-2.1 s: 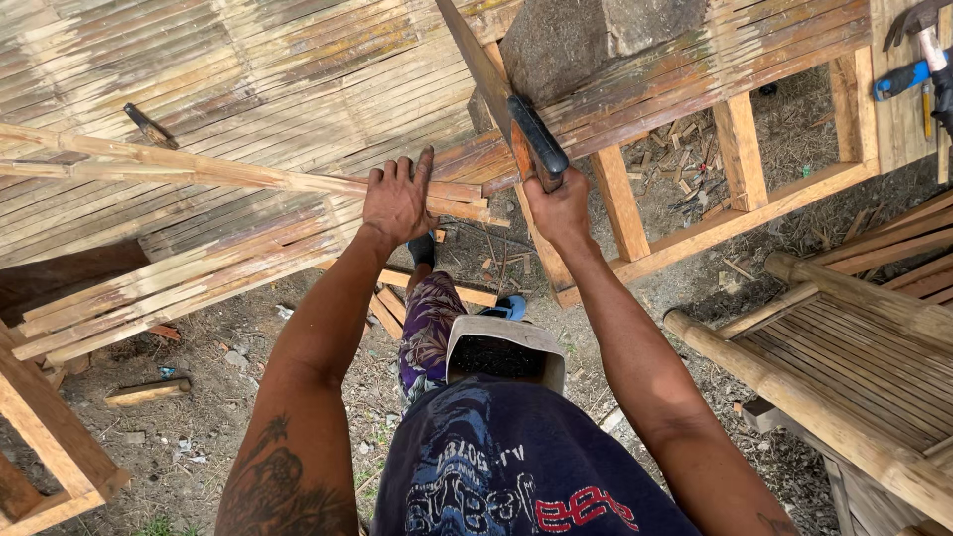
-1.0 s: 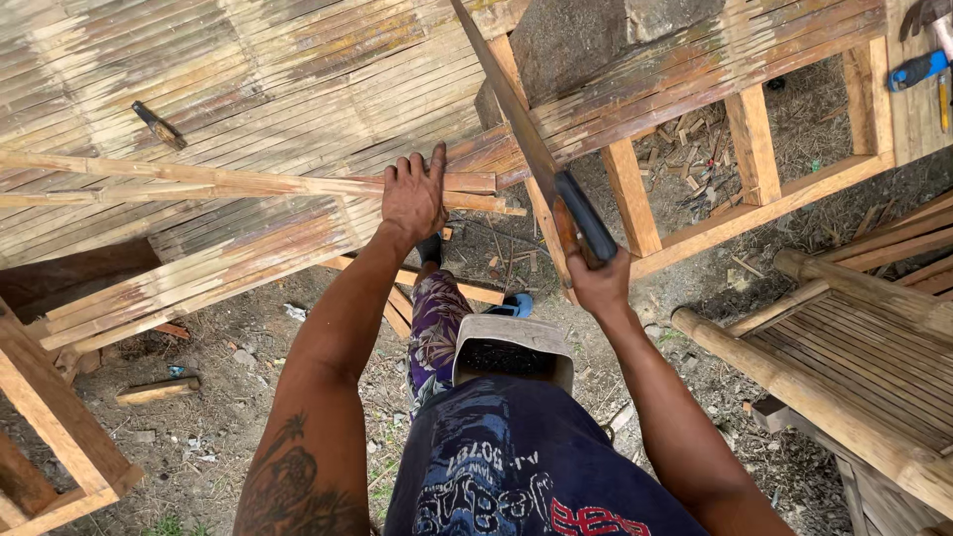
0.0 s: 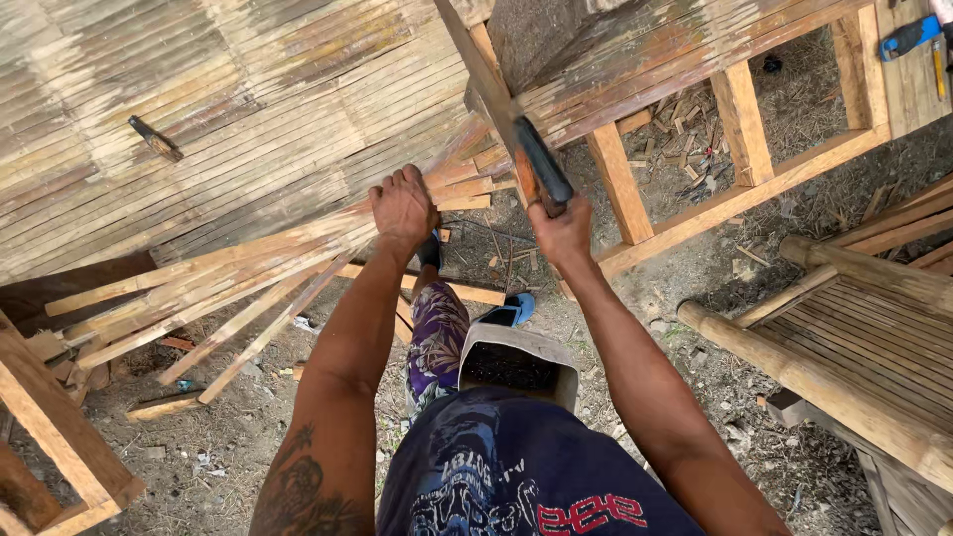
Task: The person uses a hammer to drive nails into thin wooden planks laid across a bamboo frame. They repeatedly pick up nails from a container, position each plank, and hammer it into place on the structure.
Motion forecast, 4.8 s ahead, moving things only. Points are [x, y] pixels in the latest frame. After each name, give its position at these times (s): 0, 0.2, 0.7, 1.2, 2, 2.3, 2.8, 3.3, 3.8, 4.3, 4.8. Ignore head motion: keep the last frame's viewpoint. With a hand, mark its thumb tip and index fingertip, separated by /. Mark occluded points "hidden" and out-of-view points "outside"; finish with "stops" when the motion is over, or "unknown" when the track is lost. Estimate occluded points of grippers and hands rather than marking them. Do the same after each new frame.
hand saw with orange and black handle: [509, 119] [510, 149] [483, 114] [488, 119] [679, 171] [873, 216] [946, 178] outside outside outside outside
claw hammer: [943, 12] [943, 12] [943, 12] [943, 12] [943, 12] [943, 12] [943, 12] [943, 12] [943, 12] outside outside
bundle of bamboo slats: [283, 261] [285, 265] [288, 267] [298, 263] [362, 219] [339, 150] [687, 3] outside outside outside outside
left hand: [431, 207]/[410, 183] [427, 212]/[404, 187] [425, 215]/[404, 189] [417, 200]/[405, 187] [488, 217]/[478, 175] [619, 257]/[633, 226] [666, 144]/[668, 132] [608, 138]/[625, 145] [732, 19]/outside [640, 54]/[630, 15] outside
right hand: [540, 213]/[545, 211] [545, 234]/[545, 224] [533, 221]/[538, 222] [527, 222]/[529, 222] [695, 306]/[704, 298] [779, 331]/[779, 327] [828, 278]/[832, 282] [939, 131]/[941, 140] [947, 4]/outside [803, 67]/[825, 21] [842, 59]/[854, 34]

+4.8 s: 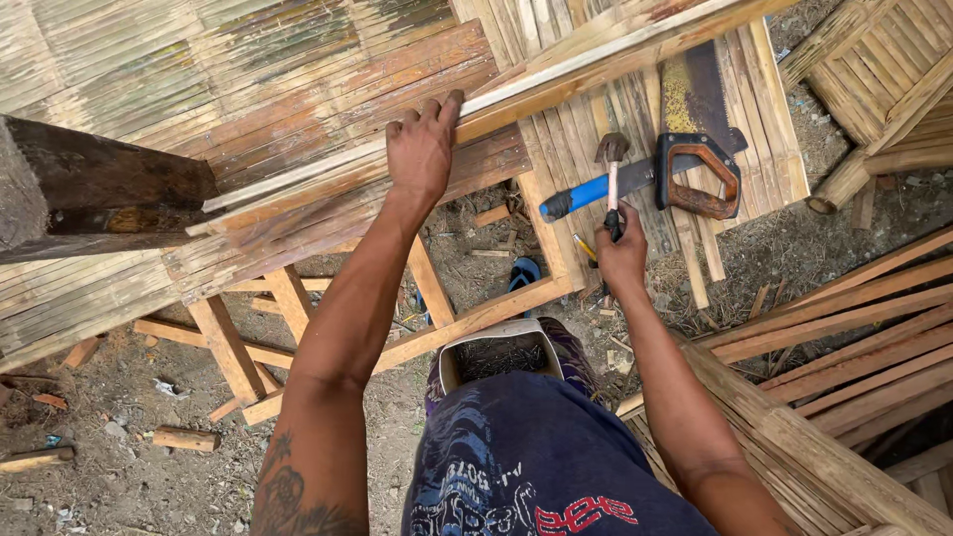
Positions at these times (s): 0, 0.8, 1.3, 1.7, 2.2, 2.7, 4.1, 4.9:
claw hammer: [614, 191] [644, 201] [520, 208] [536, 210] [505, 197] [508, 199] [571, 248] [536, 214]
bundle of bamboo slats: [491, 104] [467, 141] [492, 138] stops
single bamboo slat: hidden hidden [448, 169] [345, 233] [306, 261] [305, 264] [316, 285] [310, 263]
left hand: [450, 127]/[453, 95] [452, 130]/[452, 110] [385, 206]/[379, 191] [322, 257]/[315, 230] [345, 250]/[374, 225] [366, 317]/[377, 307] [480, 247]/[490, 234] [508, 185]/[506, 176]
right hand: [603, 226]/[617, 204] [611, 219]/[620, 226] [513, 227]/[521, 219] [528, 205]/[541, 210] [499, 186]/[517, 193] [502, 180]/[522, 185] [563, 274]/[571, 266] [557, 264]/[564, 260]

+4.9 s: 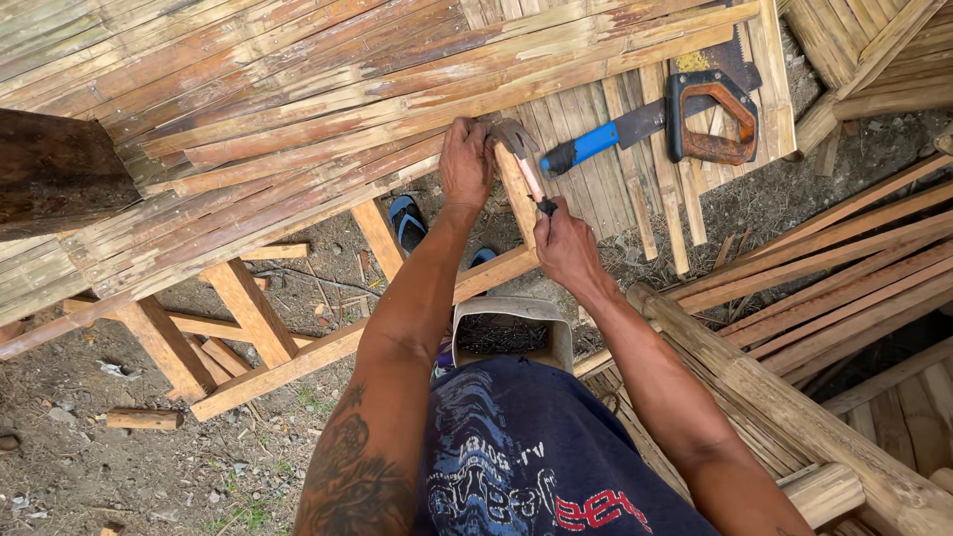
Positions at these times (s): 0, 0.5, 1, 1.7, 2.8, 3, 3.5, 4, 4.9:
claw hammer: [529, 176] [578, 204] [574, 152] [528, 239] [447, 359] [480, 374] [500, 240] [420, 212] [409, 211]
single bamboo slat: [268, 235] [272, 231] [275, 233] [244, 208] [244, 208] [244, 208] [244, 208] [244, 208] [259, 221]
left hand: [492, 141]/[489, 130] [483, 144]/[483, 120] [481, 144]/[488, 118] [475, 314]/[474, 305] [340, 492]/[378, 458] [364, 471]/[389, 450] [434, 362]/[437, 354] [407, 298]/[413, 282] [368, 178]/[362, 168]
right hand: [547, 230]/[555, 225] [565, 215]/[571, 185] [566, 206]/[565, 208] [532, 296]/[537, 287] [470, 405]/[465, 375] [496, 418]/[498, 401] [502, 290]/[515, 282] [441, 245]/[452, 237] [415, 236]/[425, 229]

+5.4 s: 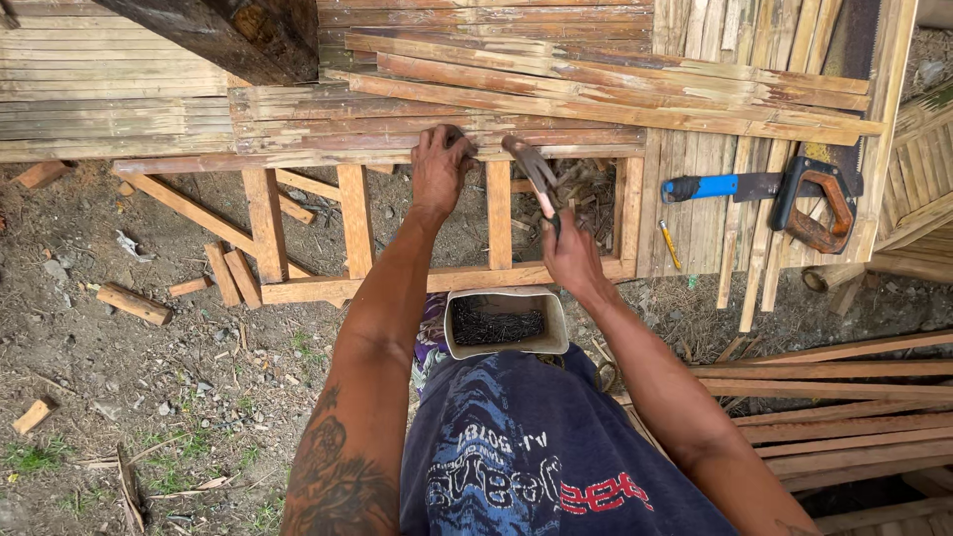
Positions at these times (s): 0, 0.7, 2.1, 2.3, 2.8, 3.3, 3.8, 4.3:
claw hammer: [539, 185] [520, 186] [404, 175] [389, 176] [406, 162] [387, 178] [410, 168] [407, 193]
left hand: [477, 167]/[474, 153] [483, 324]/[489, 321] [376, 153]/[370, 146] [375, 155]/[369, 147] [347, 188]/[335, 148] [340, 197]/[334, 153] [344, 198]/[345, 169] [400, 327]/[399, 326]
right hand: [562, 227]/[563, 217] [536, 209]/[543, 205] [414, 215]/[425, 212] [409, 212]/[419, 213] [409, 208]/[421, 203] [404, 197]/[412, 197] [423, 212]/[440, 216] [424, 230]/[439, 231]

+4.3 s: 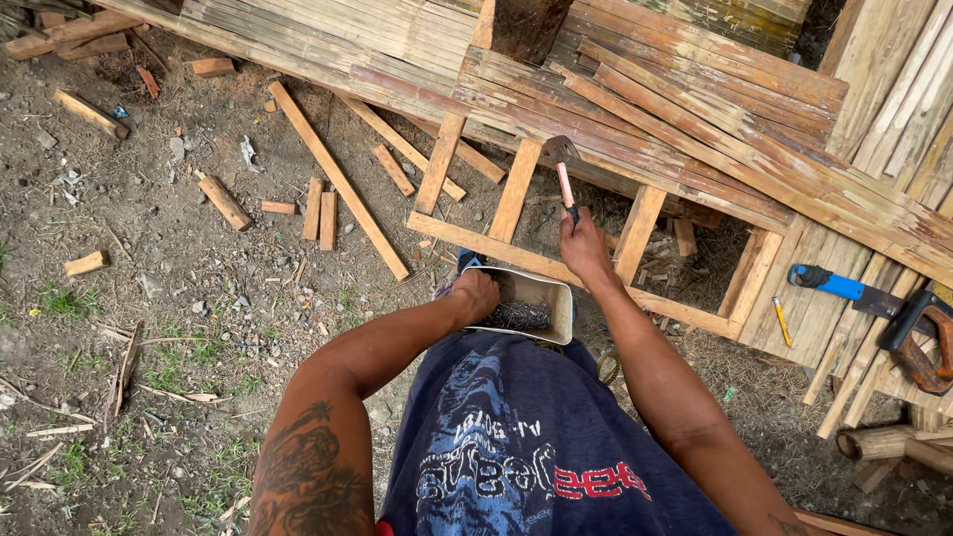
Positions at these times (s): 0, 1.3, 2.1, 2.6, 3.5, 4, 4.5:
claw hammer: [564, 182] [491, 146] [495, 102] [489, 132] [738, 244] [786, 274] [779, 277]
bundle of bamboo slats: [767, 167] [767, 167] [767, 167] [767, 167] [767, 167] [798, 182] [811, 177]
left hand: [488, 298]/[484, 297] [468, 124]/[466, 119] [451, 131]/[444, 100] [446, 134]/[442, 95] [712, 222]/[731, 214] [777, 183]/[787, 164] [683, 206]/[719, 188]
right hand: [566, 218]/[573, 225] [502, 179]/[510, 184] [496, 151]/[504, 157] [498, 164]/[509, 154] [712, 273]/[716, 281] [762, 294]/[758, 305] [738, 278]/[745, 277]

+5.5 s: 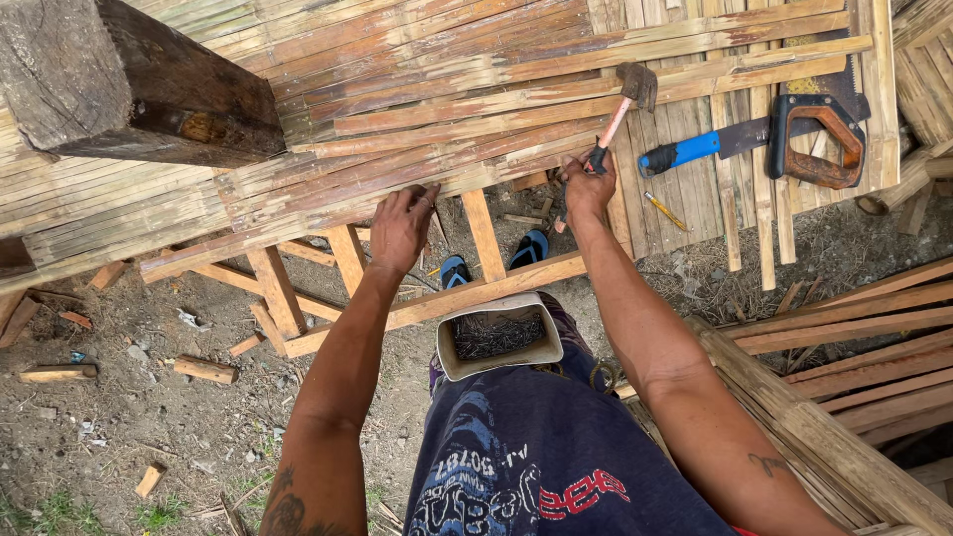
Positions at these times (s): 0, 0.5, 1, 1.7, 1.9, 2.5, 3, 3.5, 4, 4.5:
claw hammer: [614, 122] [590, 183] [624, 229] [637, 213] [641, 202] [637, 197] [627, 168] [621, 186] [561, 210] [537, 210]
left hand: [431, 211]/[439, 191] [488, 340]/[483, 341] [518, 359]/[528, 348] [593, 143]/[598, 135] [594, 148]/[599, 141] [587, 151]/[602, 137] [570, 153]/[583, 123] [512, 329]/[521, 334] [486, 335]/[479, 336] [487, 343]/[481, 346]
right hand: [567, 158]/[581, 156] [563, 226]/[576, 228] [589, 268]/[601, 273] [626, 247]/[632, 248] [636, 234]/[637, 234] [628, 225]/[631, 223] [627, 215]/[632, 217] [618, 217]/[618, 219] [563, 242]/[568, 243] [542, 245]/[544, 255]

